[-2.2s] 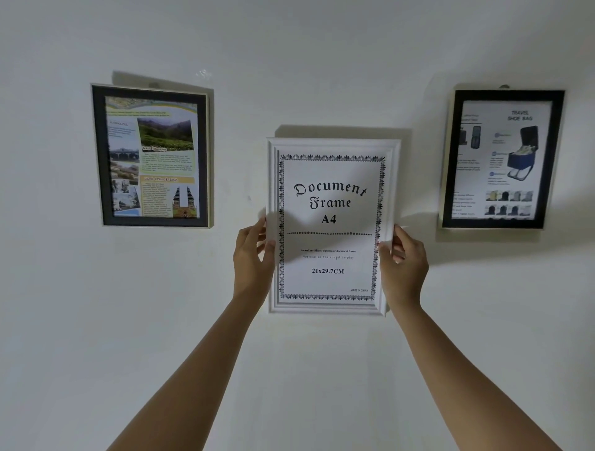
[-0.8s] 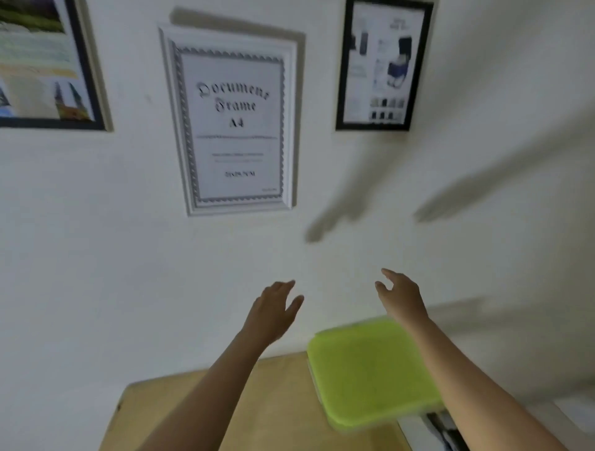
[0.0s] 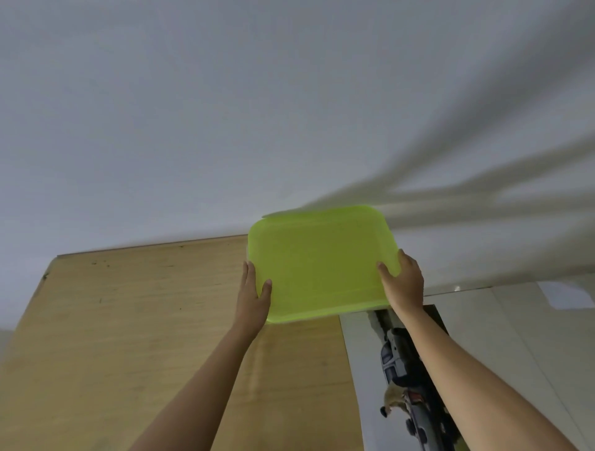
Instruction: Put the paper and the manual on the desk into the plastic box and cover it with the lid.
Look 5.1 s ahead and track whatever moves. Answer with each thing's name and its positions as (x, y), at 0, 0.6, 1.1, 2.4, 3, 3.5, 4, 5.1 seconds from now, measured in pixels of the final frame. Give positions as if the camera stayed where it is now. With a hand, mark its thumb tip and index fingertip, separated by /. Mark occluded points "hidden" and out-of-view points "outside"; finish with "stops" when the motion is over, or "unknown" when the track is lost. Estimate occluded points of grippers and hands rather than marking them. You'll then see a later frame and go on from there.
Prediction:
green plastic lid: (323, 263) (313, 257) (118, 321) (129, 362) stops
smart car picture sheet: (400, 386) (400, 386) (400, 386) (400, 386) (424, 428) (427, 433) outside (338, 278)
left hand: (268, 280)/(248, 261) (248, 274)/(232, 253) (36, 355)/(22, 330) (308, 381)/(306, 354) (369, 418)/(363, 374) (370, 425)/(360, 378) (395, 397)/(382, 355) (273, 273)/(260, 246)
right hand: (381, 262)/(402, 250) (376, 258)/(401, 244) (187, 316)/(217, 291) (418, 416)/(429, 394) outside outside outside (405, 261)/(404, 250)

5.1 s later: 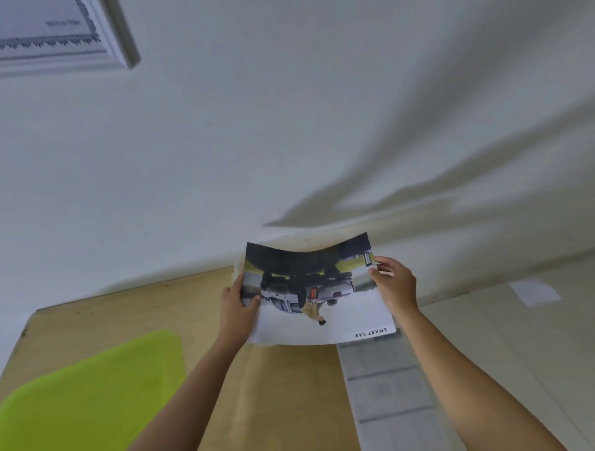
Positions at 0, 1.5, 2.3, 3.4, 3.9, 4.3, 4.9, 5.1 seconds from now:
smart car picture sheet: (316, 293) (304, 288) (306, 298) stops
white specification manual: (390, 395) (390, 395) (415, 397) (403, 435) (407, 429) (421, 424) (453, 396) (446, 393)
left hand: (257, 296)/(243, 273) (284, 292)/(269, 277) (378, 410)/(343, 385) outside/(350, 411) (383, 447)/(356, 406) (394, 440)/(370, 399) (417, 342)/(390, 305) (414, 315)/(372, 262)
right hand: (374, 271)/(372, 261) (330, 281)/(332, 262) (424, 381)/(414, 377) (432, 435)/(426, 418) (430, 416)/(424, 401) (444, 409)/(444, 392) (466, 364)/(460, 339) (466, 341)/(460, 316)

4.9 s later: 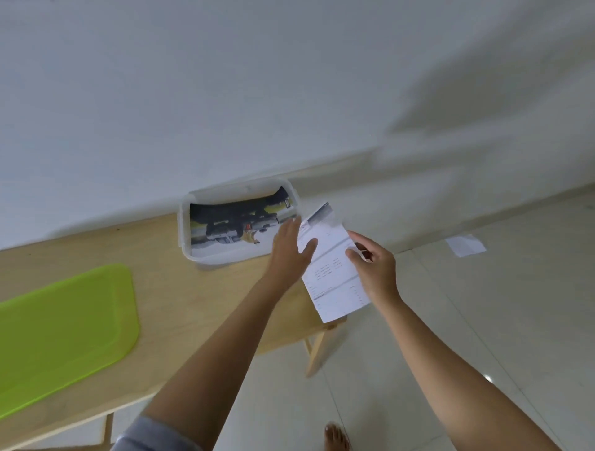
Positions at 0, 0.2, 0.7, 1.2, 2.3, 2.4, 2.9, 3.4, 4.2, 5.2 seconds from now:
green plastic lid: (63, 335) (63, 335) (63, 335) (63, 335) (63, 335) (63, 335) (63, 335) (69, 337) (175, 236) (248, 221)
white specification manual: (330, 264) (314, 249) (259, 232) (227, 204) (246, 232) stops
left hand: (314, 237)/(298, 214) (300, 206)/(275, 173) (237, 205)/(216, 168) (186, 188)/(176, 167) (211, 215)/(204, 206) (193, 206)/(185, 196) outside outside (103, 274)/(83, 260) (204, 238)/(184, 228)
right hand: (349, 251)/(347, 233) (339, 224)/(336, 206) (284, 198)/(275, 178) (260, 186)/(257, 171) (265, 209)/(265, 200) (253, 202)/(257, 191) (114, 281)/(126, 261) (105, 334)/(132, 309) (212, 231)/(231, 212) (289, 213)/(301, 200)

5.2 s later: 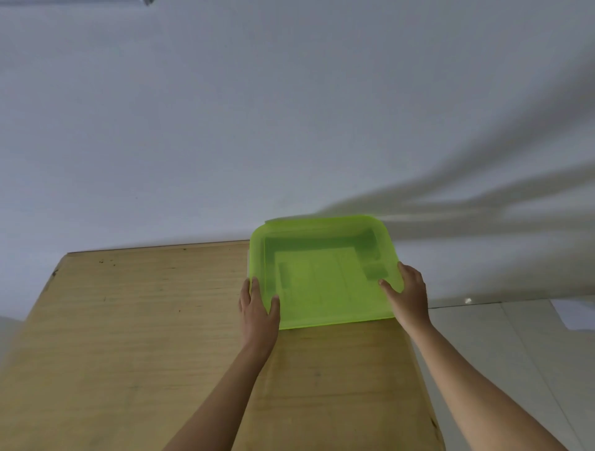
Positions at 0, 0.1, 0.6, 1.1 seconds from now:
left hand: (274, 295)/(253, 277) (274, 299)/(251, 281) (270, 292)/(243, 274) (260, 288)/(246, 269)

